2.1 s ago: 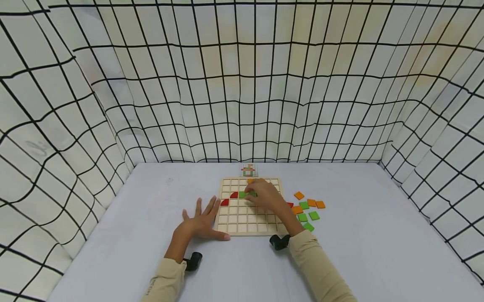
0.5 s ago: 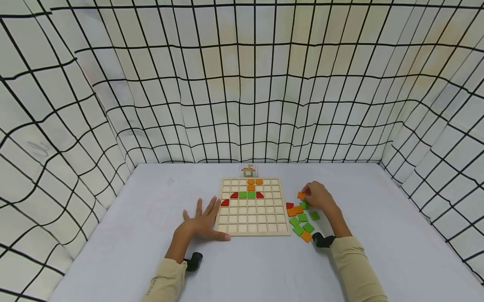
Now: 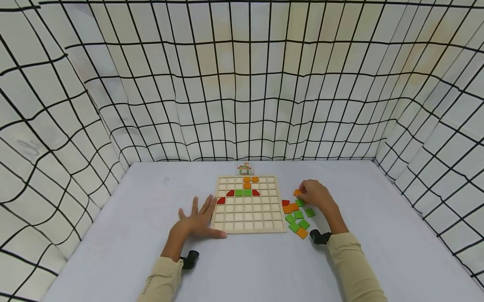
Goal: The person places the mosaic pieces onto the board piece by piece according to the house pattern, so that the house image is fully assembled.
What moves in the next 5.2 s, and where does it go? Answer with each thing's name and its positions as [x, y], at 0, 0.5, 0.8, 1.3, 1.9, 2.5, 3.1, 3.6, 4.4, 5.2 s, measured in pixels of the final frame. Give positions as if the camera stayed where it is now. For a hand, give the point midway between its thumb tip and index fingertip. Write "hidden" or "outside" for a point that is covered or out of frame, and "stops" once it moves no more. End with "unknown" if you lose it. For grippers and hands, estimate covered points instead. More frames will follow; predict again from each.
orange square tile: [297, 193] [297, 193] [297, 193] [285, 190] [257, 194] [238, 198] [230, 199] stops
right hand: [288, 194] [288, 194] [288, 194] [275, 192] [248, 196] [229, 199] [222, 200] [221, 200] [221, 200] [232, 194]

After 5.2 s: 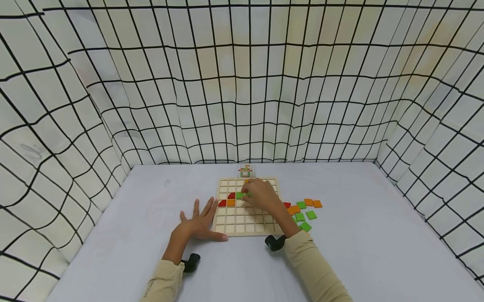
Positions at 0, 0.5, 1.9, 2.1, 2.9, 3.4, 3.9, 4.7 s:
orange square tile: [295, 209] hidden [295, 207] [294, 205] [281, 200] [259, 199] [244, 201] [240, 202]
right hand: [233, 196] [255, 191] [284, 207] [284, 207] [270, 201] [248, 201] [233, 202] [230, 203]

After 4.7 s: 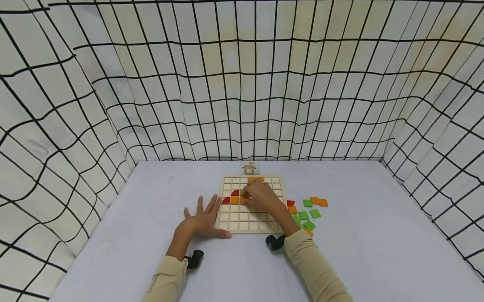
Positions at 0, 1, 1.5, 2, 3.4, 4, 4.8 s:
orange square tile: [293, 210] [293, 210] [293, 210] [293, 210] [292, 209] [283, 204] [259, 200]
right hand: [233, 200] [238, 198] [253, 199] [271, 204] [283, 211] [273, 205] [250, 200]

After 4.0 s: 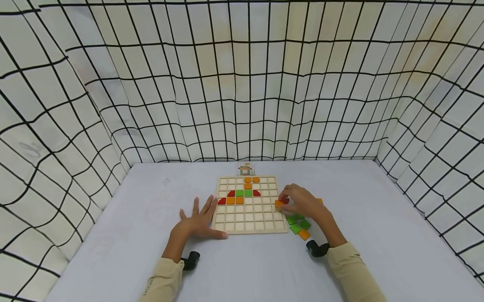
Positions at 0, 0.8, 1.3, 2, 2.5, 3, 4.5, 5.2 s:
orange square tile: [279, 204] [255, 201] [249, 199] stops
right hand: [269, 206] [246, 201] [240, 200] [239, 201] [240, 202] [240, 202] [274, 193] [297, 200]

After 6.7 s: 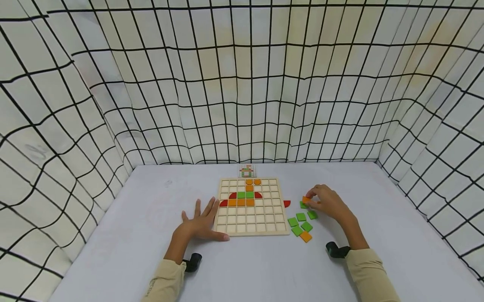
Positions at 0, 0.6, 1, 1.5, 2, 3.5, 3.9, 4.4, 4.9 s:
orange square tile: [306, 200] [284, 202] [271, 202] [262, 202] stops
right hand: [296, 201] [275, 202] [262, 202] [252, 202] [249, 202] [270, 199] [276, 204] [278, 204] [280, 200]

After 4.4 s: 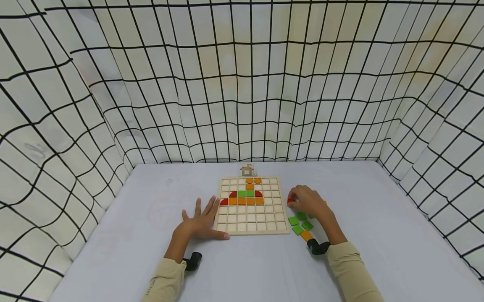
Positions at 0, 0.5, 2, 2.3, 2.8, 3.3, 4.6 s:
red quarter-circle tile: [290, 200] [290, 199] [274, 196] [269, 198] stops
right hand: [279, 203] [280, 199] [263, 199] [257, 200] [256, 201] [256, 202] [285, 202]

